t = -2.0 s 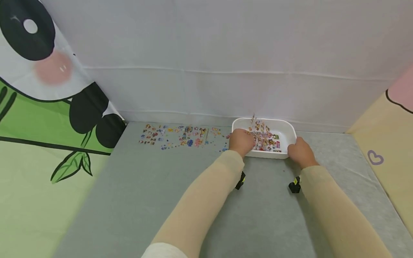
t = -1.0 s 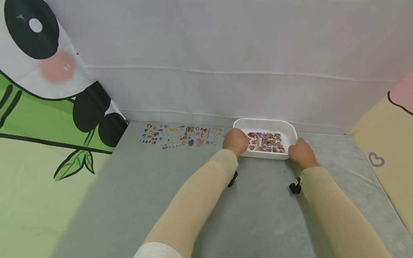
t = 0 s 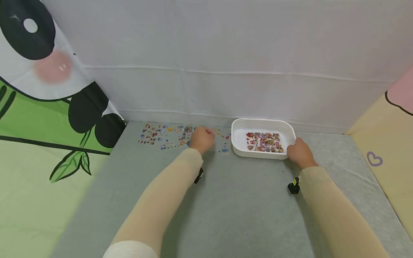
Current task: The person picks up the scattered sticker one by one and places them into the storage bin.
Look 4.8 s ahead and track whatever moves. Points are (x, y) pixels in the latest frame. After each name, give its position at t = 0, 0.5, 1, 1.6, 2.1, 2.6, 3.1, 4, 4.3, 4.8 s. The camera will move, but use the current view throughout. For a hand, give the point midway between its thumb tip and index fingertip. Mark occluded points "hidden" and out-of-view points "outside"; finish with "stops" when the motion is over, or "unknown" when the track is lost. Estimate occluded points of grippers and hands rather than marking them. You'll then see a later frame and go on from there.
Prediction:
left hand: (206, 136) (185, 131) (175, 135) (178, 145) (179, 144) (179, 145) (180, 146) (177, 144) (177, 144) (181, 144)

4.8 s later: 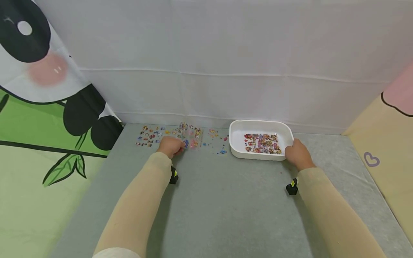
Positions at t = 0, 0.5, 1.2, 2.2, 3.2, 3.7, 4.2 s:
clear sticker sheet with pink and blue cartoons: (189, 136) (190, 135) (192, 133) (216, 134) (243, 132) (247, 135) (248, 136)
left hand: (179, 146) (177, 145) (178, 144) (202, 142) (229, 138) (235, 142) (237, 143)

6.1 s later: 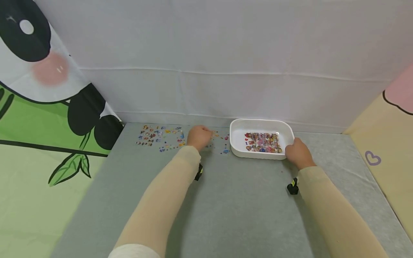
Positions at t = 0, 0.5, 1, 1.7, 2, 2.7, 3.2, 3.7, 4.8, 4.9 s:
clear sticker sheet with sparse blue and orange stickers: (219, 141) (219, 141) (219, 141) (219, 141) (219, 141) (218, 141) (217, 140) (215, 143) (210, 139) (211, 139)
left hand: (204, 135) (200, 140) (201, 148) (204, 149) (203, 149) (202, 149) (201, 148) (197, 149) (192, 142) (192, 141)

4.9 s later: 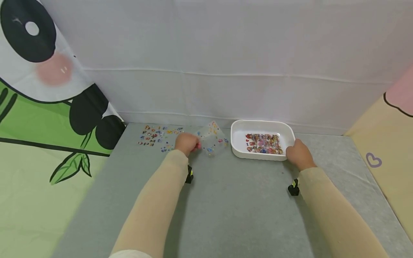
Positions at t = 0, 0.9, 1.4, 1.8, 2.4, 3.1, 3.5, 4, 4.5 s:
clear sticker sheet with sparse blue and orange stickers: (212, 139) (212, 134) (222, 127) (231, 128) (249, 129) (258, 132) (259, 138) (261, 143) (261, 143)
left hand: (194, 142) (193, 134) (203, 127) (214, 126) (230, 125) (238, 126) (240, 132) (233, 131) (223, 131)

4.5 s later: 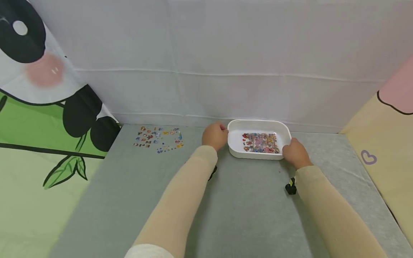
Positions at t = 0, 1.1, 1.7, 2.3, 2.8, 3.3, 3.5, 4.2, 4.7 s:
left hand: (220, 131) (169, 131) (140, 139) (133, 144) (135, 144) (135, 147) (134, 147) (133, 148) (134, 150)

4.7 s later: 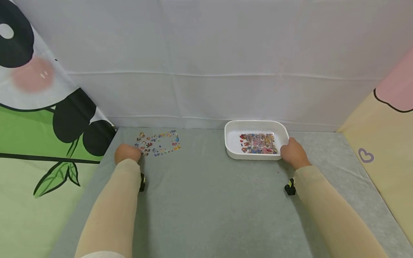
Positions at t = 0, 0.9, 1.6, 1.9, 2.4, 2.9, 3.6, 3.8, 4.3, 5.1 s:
clear sticker sheet with brown and blue cartoons: (147, 143) (158, 141) (168, 139) (176, 138) (192, 139) (209, 138) (229, 131) (234, 131) (246, 132) (249, 137)
left hand: (130, 153) (140, 144) (150, 141) (158, 140) (173, 140) (190, 140) (211, 138) (216, 138) (229, 137) (235, 142)

